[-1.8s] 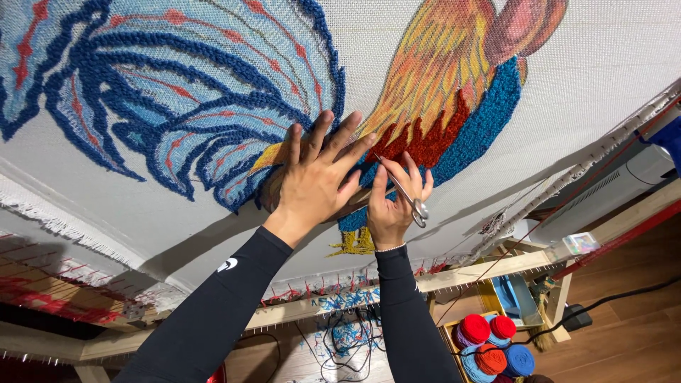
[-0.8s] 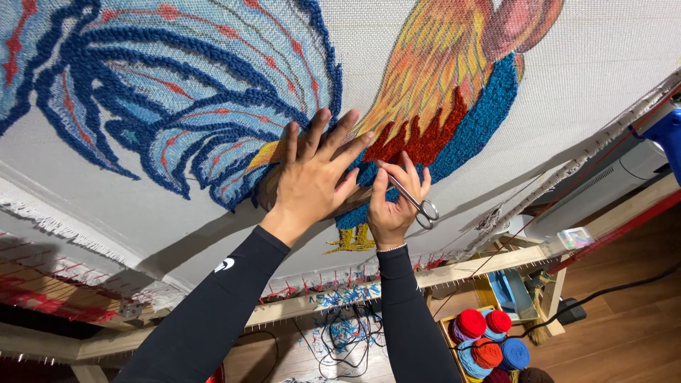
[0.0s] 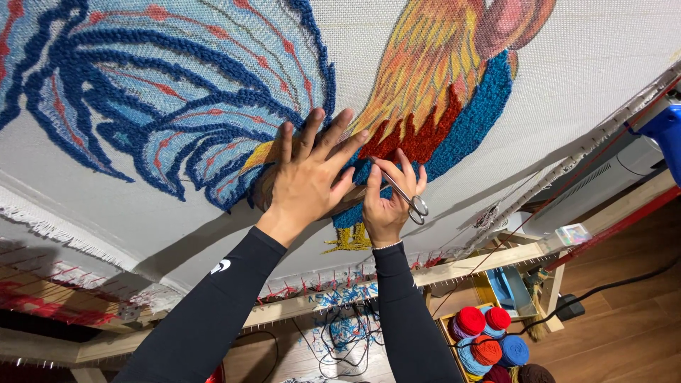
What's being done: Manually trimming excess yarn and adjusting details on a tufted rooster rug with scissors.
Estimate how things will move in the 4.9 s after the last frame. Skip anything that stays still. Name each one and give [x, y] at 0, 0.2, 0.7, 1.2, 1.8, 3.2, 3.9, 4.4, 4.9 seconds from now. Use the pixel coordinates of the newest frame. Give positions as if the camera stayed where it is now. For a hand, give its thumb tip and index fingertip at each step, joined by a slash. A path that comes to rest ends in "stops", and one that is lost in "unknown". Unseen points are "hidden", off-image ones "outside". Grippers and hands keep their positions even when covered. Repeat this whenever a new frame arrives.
small silver scissors: [403, 195] [408, 199] [401, 194] [406, 196] [457, 221] [528, 192] [510, 185] [499, 188] [490, 185]
left hand: [353, 170]/[367, 131] [352, 170]/[367, 132] [354, 171]/[366, 132] [357, 170]/[367, 132] [377, 215]/[386, 176] [422, 208]/[414, 168] [429, 192]/[431, 153] [428, 190]/[429, 150] [424, 187]/[423, 148]
right hand: [375, 168]/[376, 161] [378, 172]/[377, 165] [373, 168]/[373, 161] [376, 170]/[377, 163] [429, 196]/[431, 188] [490, 173]/[489, 167] [473, 167]/[474, 161] [461, 168]/[461, 160] [455, 166]/[456, 158]

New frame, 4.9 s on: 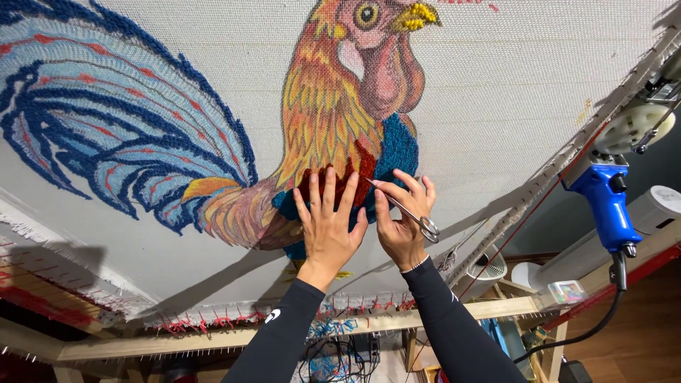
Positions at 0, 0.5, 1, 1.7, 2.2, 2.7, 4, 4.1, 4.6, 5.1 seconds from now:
small silver scissors: [408, 212] [403, 210] [393, 208] [393, 207] [398, 207] [399, 204] [416, 214] [410, 212] [318, 251] [306, 281]
left hand: [362, 210]/[354, 175] [361, 211]/[347, 174] [359, 208]/[352, 170] [353, 200]/[345, 163] [350, 199]/[338, 159] [340, 205]/[326, 166] [276, 222]/[223, 205] [275, 224]/[228, 208] [303, 241]/[305, 224] [280, 256]/[292, 249]
right hand: [377, 192]/[378, 185] [372, 185]/[372, 177] [367, 182]/[367, 172] [365, 177]/[367, 170] [369, 183]/[368, 177] [370, 179]/[370, 172] [383, 202]/[377, 197] [373, 206]/[367, 204] [327, 265]/[327, 258] [328, 296]/[326, 308]

